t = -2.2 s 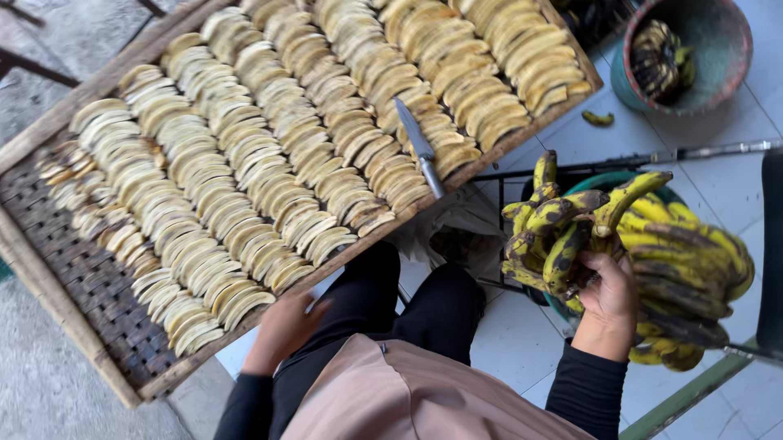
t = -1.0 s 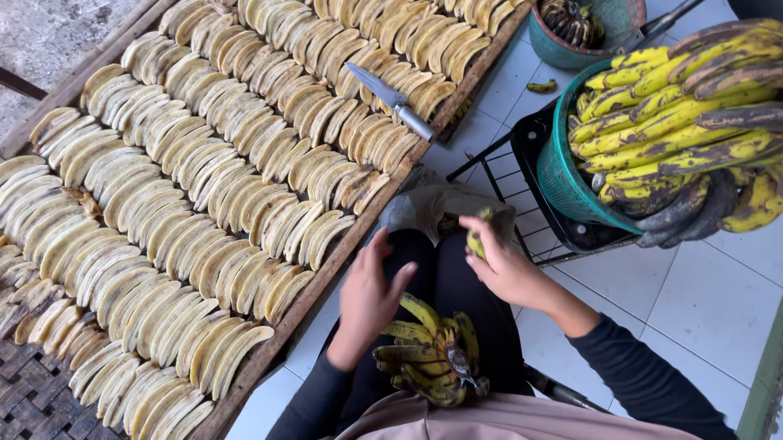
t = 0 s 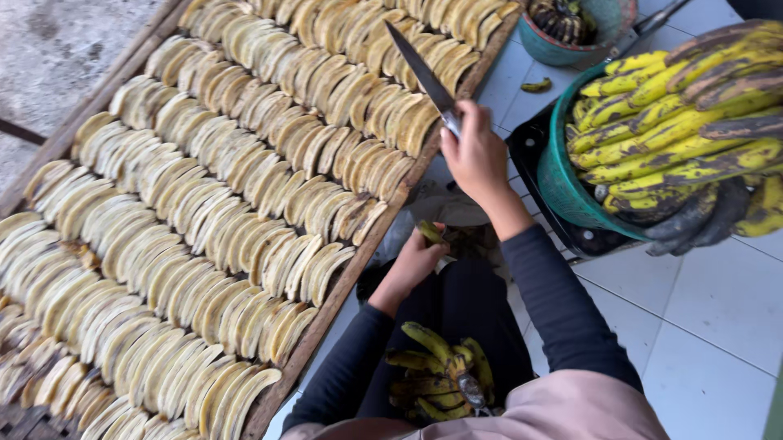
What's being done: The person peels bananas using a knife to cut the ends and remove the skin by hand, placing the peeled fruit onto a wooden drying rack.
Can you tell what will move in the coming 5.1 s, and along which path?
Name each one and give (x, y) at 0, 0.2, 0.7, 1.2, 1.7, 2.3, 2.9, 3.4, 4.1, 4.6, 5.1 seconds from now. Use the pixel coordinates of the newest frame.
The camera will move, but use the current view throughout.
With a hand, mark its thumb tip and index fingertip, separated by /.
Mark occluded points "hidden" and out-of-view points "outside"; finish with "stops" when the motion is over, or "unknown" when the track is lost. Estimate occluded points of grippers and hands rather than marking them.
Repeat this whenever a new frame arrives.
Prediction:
kitchen knife: (438, 98) (500, 165) (512, 260) (497, 235) (534, 189) (501, 206) (462, 225) (458, 224) (508, 209) (504, 208) (514, 201)
small banana: (432, 233) (434, 211) hidden hidden hidden (460, 222) (448, 223) (458, 221) (457, 213) (445, 200) (414, 186)
white plastic bag: (447, 226) (447, 226) (465, 213) (468, 222) (471, 209) stops
left hand: (445, 247)/(441, 228) (462, 229)/(446, 212) (445, 250)/(422, 220) (423, 232)/(407, 208) (414, 229)/(398, 203) (461, 232)/(453, 210) (456, 228)/(448, 209) (458, 229)/(459, 206) (462, 213)/(457, 189) (445, 200)/(421, 167) (416, 191)/(383, 163)
right hand: (446, 133)/(462, 113) (493, 199)/(508, 197) (500, 279)/(513, 278) (491, 263)/(503, 247) (514, 229)/(524, 221) (478, 228)/(490, 222) (463, 235)/(486, 209) (462, 235)/(475, 211) (523, 187)/(491, 211) (504, 209)/(491, 194) (485, 220)/(495, 207)

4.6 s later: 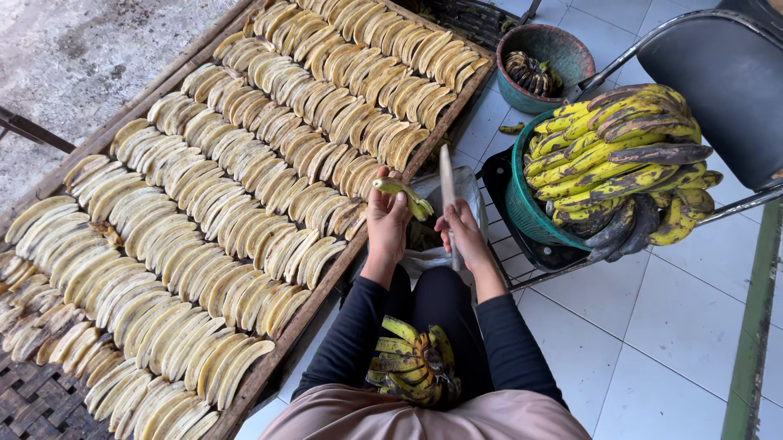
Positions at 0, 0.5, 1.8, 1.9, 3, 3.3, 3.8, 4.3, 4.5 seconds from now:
kitchen knife: (449, 202) (452, 192) (439, 204) (451, 195) (436, 211) (468, 188) (463, 188) (441, 212) (439, 239)
small banana: (403, 194) (376, 179) (421, 213) (430, 224) (421, 222) (422, 221) (403, 210) (430, 214) (414, 227)
left hand: (402, 193)/(385, 168) (377, 182)/(353, 160) (431, 220)/(430, 216) (433, 225)/(433, 217) (423, 215)/(417, 207) (422, 222)/(409, 196) (409, 220)/(384, 193) (419, 230)/(406, 205) (396, 199)/(414, 188)
right hand: (450, 203)/(444, 195) (433, 210)/(442, 200) (431, 230)/(436, 218) (445, 218)/(448, 215) (437, 221)/(439, 220) (453, 208)/(454, 216) (440, 211)/(449, 203) (428, 232)/(437, 219) (425, 257)/(441, 238)

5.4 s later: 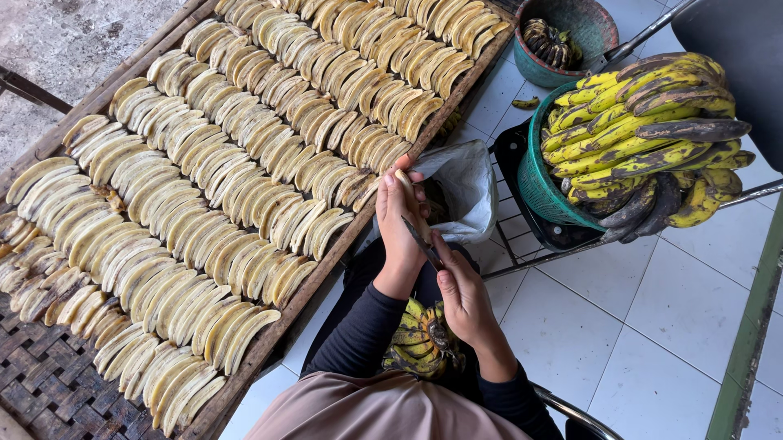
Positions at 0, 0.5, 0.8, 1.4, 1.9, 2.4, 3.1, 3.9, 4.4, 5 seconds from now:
kitchen knife: (427, 248) (421, 244) (429, 235) (438, 229) (435, 229) (419, 212) (467, 278) (493, 299) (498, 244) (460, 232)
small banana: (410, 198) (413, 215) (423, 223) (431, 229) (429, 233) (403, 203) (294, 242) (192, 279) stops
small banana: hidden hidden hidden hidden hidden hidden (444, 315) (472, 318) (474, 245) (431, 213)
left hand: (390, 176)/(408, 159) (391, 182)/(413, 168) (399, 188)/(425, 177) (411, 192)/(430, 175) (407, 198)/(428, 184) (419, 198)/(435, 185) (193, 266)/(176, 262) (447, 278)/(453, 254) (467, 254)/(470, 220) (439, 230)/(452, 206)
right hand: (441, 268)/(436, 233) (439, 265)/(433, 232) (443, 261)/(438, 225) (447, 252)/(443, 218) (437, 247)/(438, 212) (433, 237)/(438, 198) (451, 283)/(450, 283) (473, 321)/(477, 302) (451, 252)/(471, 251) (466, 246)/(467, 216)

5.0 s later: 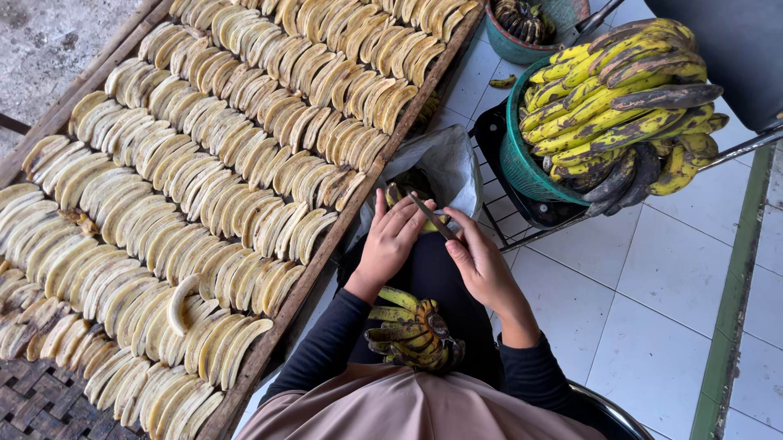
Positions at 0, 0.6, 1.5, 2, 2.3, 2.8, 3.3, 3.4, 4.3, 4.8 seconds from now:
kitchen knife: (440, 227) (455, 210) (431, 161) (433, 164) (455, 128) (433, 156) (442, 175) (458, 173) (428, 163) (450, 161)
small banana: (410, 210) (425, 210) (387, 178) (407, 187) (416, 206) (402, 198) (404, 195) (395, 191) stops
left hand: (420, 227)/(430, 202) (426, 220)/(426, 198) (397, 182)/(378, 156) (403, 188)/(411, 172) (409, 210)/(423, 194) (416, 202)/(419, 189) (406, 189)/(406, 175) (380, 185)/(381, 173) (373, 178)/(372, 158) (380, 186)/(372, 166)
right hand: (447, 241)/(445, 211) (467, 190)/(440, 209) (416, 190)/(415, 183) (427, 182)/(429, 183) (451, 147)/(455, 147) (416, 181)/(418, 172) (418, 181)/(417, 185) (438, 169)/(437, 173) (421, 185)/(423, 186) (441, 161)/(446, 158)

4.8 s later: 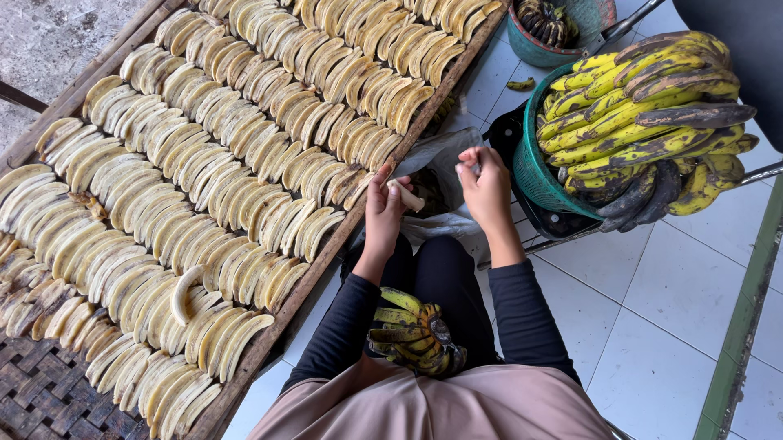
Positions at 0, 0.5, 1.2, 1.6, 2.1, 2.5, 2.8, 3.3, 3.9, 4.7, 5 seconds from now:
kitchen knife: (470, 165) (443, 190) (427, 218) (419, 228) (417, 224) (418, 221) (425, 214) (416, 206) (489, 184) (486, 270) (504, 276)
small banana: (406, 196) (427, 192) (414, 208) (413, 208) (414, 206) (416, 212) (421, 218) (423, 227) (342, 223) (160, 281) (160, 281)
left hand: (395, 185)/(388, 164) (423, 192)/(410, 170) (387, 159)/(403, 151) (389, 149)/(408, 144) (385, 156)/(404, 147) (394, 163)/(414, 157) (401, 169)/(423, 166) (398, 182)/(417, 169) (353, 192)/(353, 174) (402, 293)/(412, 254) (413, 311)/(416, 282)
right hand: (460, 165)/(466, 162) (427, 201)/(433, 175) (442, 243)/(435, 208) (434, 251)/(427, 215) (433, 245)/(427, 211) (431, 241)/(428, 206) (434, 234)/(430, 198) (421, 231)/(427, 191) (479, 207)/(503, 178) (468, 267)/(470, 254) (484, 271)/(487, 259)

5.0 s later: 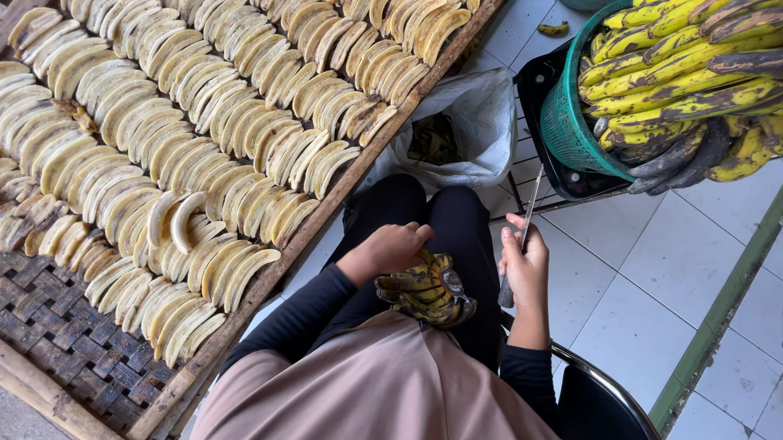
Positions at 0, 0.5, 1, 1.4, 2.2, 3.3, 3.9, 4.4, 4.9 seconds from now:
kitchen knife: (524, 235) (514, 225) (452, 205) (450, 189) (487, 105) (474, 119) (532, 138) (470, 132) (483, 128)
small banana: (423, 257) (449, 225) (436, 180) (434, 176) (449, 187) (463, 133) (421, 128) (433, 132) (448, 140)
left hand: (423, 265)/(427, 236) (441, 234)/(452, 212) (433, 175)/(443, 177) (447, 178)/(446, 173) (444, 186)/(464, 169) (460, 155)/(452, 130) (408, 135)/(399, 114) (429, 140)/(425, 121) (431, 137)/(443, 116)
right hand: (504, 228)/(507, 216) (509, 224)/(508, 200) (452, 222)/(468, 178) (453, 204)/(469, 174) (490, 105)/(495, 99) (467, 133)/(464, 131) (518, 125)/(510, 119) (456, 143)/(455, 140) (466, 140)/(464, 141)

